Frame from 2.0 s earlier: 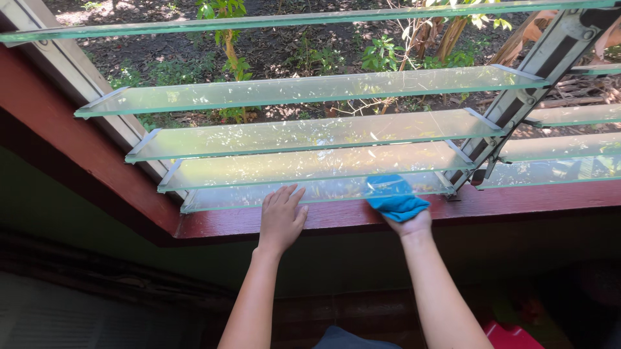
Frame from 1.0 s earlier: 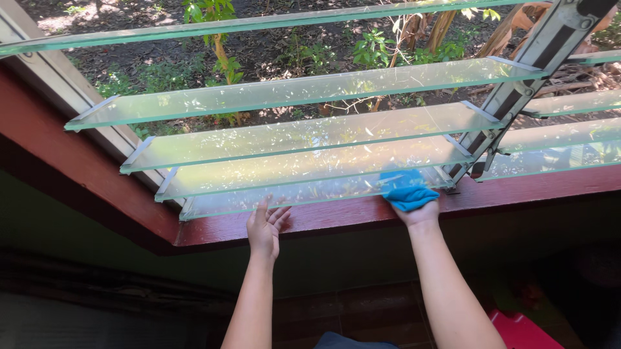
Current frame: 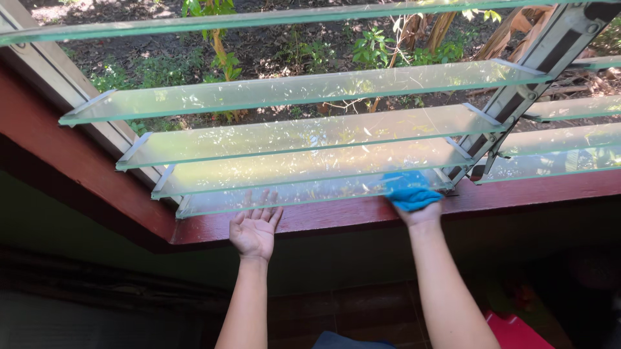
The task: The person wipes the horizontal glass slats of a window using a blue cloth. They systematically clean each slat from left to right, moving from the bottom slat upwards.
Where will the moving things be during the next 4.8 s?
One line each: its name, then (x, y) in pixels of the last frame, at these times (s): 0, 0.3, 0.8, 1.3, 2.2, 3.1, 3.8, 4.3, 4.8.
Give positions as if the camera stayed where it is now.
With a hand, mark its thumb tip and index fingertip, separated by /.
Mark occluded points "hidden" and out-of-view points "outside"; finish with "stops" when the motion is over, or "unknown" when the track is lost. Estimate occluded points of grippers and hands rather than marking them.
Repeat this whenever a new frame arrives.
blue cloth: (410, 191) (413, 190) (403, 198) (419, 189) (395, 195) (392, 195) (394, 195) (371, 194) (372, 200)
right hand: (434, 184)/(415, 170) (429, 179)/(411, 163) (432, 174)/(410, 161) (434, 177)/(412, 159) (420, 177)/(400, 165) (407, 185)/(391, 168) (395, 182)/(374, 170) (392, 180)/(375, 168) (385, 180)/(364, 172)

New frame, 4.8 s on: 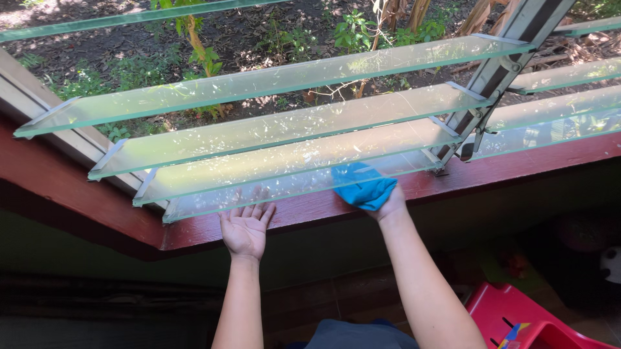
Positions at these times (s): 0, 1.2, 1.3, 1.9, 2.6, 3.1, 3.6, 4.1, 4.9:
blue cloth: (363, 187) (353, 188) (348, 185) (354, 184) (360, 181) (345, 187) (334, 194) (328, 189) (309, 196)
left hand: (219, 209)/(242, 188) (233, 200)/(238, 191) (241, 199)/(240, 188) (242, 197)/(240, 185) (243, 198)/(243, 188) (239, 201)/(237, 188) (239, 202)/(239, 189) (238, 204)/(236, 192) (244, 205)/(244, 202)
right hand: (375, 166)/(353, 159) (363, 171)/(342, 163) (365, 173)/(346, 163) (371, 169)/(351, 155) (371, 169)/(351, 160) (364, 175)/(345, 165) (348, 177)/(327, 169) (341, 177)/(320, 168) (327, 183)/(308, 173)

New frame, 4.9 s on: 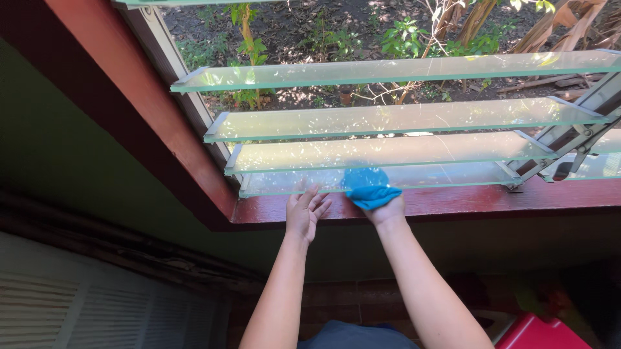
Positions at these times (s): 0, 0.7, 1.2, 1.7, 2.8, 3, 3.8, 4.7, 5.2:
blue cloth: (370, 189) (360, 188) (351, 200) (350, 188) (281, 193) (281, 190) (382, 199) (454, 180) (443, 184)
metal louver window lever: (570, 167) (570, 167) (570, 167) (570, 167) (570, 167) (570, 167) (570, 167) (570, 167) (548, 164)
left hand: (313, 187)/(308, 185) (313, 186)/(310, 183) (314, 186)/(316, 184) (277, 186)/(273, 186) (249, 188)/(261, 186) (249, 187)/(261, 185) (293, 197)/(292, 182) (440, 181)/(438, 153) (427, 185)/(426, 160)
right hand: (390, 179)/(372, 166) (377, 177)/(357, 165) (373, 186)/(354, 173) (365, 176)/(349, 162) (291, 181)/(276, 172) (294, 183)/(278, 174) (399, 179)/(368, 163) (569, 166)/(585, 161) (539, 166)/(533, 167)

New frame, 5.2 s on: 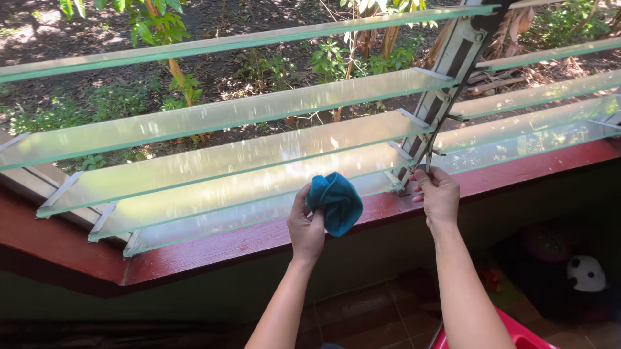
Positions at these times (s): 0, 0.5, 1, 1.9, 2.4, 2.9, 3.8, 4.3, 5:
blue cloth: (335, 203) (357, 198) (379, 167) (334, 174) (306, 180) (299, 179) (346, 179) (260, 189) (233, 197)
left hand: (321, 206)/(315, 183) (343, 204)/(332, 178) (364, 173)/(357, 150) (297, 178)/(282, 160) (243, 187)/(231, 181) (246, 186)/(234, 181) (245, 189)/(233, 182) (222, 195)/(211, 174) (166, 222)/(123, 206)
right hand: (418, 170)/(415, 172) (423, 181)/(437, 176) (378, 177)/(378, 156) (335, 167)/(340, 164) (307, 176)/(308, 167) (288, 178)/(295, 173) (335, 173)/(336, 167) (262, 195)/(261, 181) (218, 198)/(222, 190)

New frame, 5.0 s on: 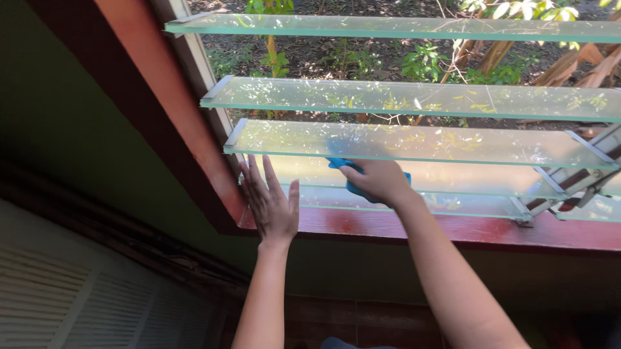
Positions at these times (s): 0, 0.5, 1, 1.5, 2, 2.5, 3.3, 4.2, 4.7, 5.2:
blue cloth: (355, 174) (313, 172) (283, 175) (274, 175) (285, 168) (317, 173) (306, 173) (268, 173) (272, 176) (286, 175)
left hand: (296, 181)/(265, 157) (265, 196)/(247, 171) (255, 201)/(235, 175) (256, 203)/(240, 175) (255, 205)/(240, 175) (254, 207)/(240, 178) (284, 200)/(275, 171) (277, 196)/(257, 171) (279, 197)/(256, 171) (283, 195)/(259, 169)
right hand: (343, 172)/(343, 166) (301, 169)/(298, 160) (264, 160)/(266, 155) (261, 168)/(263, 155) (275, 189)/(274, 156) (318, 172)/(322, 161) (298, 163)/(306, 165) (268, 182)/(257, 163) (283, 187)/(265, 169) (292, 180)/(278, 170)

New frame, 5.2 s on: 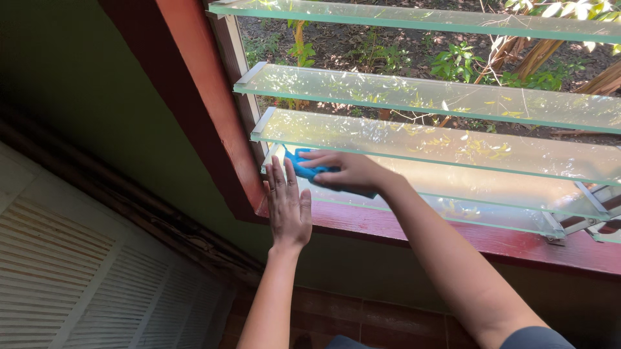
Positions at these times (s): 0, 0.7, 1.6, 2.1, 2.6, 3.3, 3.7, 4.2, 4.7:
blue cloth: (310, 168) (340, 171) (384, 179) (377, 180) (321, 171) (327, 168) (387, 175) (453, 190) (475, 193)
left hand: (305, 188)/(284, 159) (307, 189)/(290, 160) (306, 189)/(293, 163) (306, 188)/(291, 162) (306, 191)/(289, 162) (313, 168)/(304, 141) (330, 169)/(325, 149) (327, 168)/(324, 151) (435, 177)/(424, 163)
right hand: (316, 173)/(302, 162) (333, 164)/(332, 155) (380, 164)/(384, 168) (372, 169)/(370, 163) (311, 163)/(308, 148) (322, 164)/(321, 149) (382, 157)/(390, 163) (450, 169)/(458, 170) (486, 182)/(488, 178)

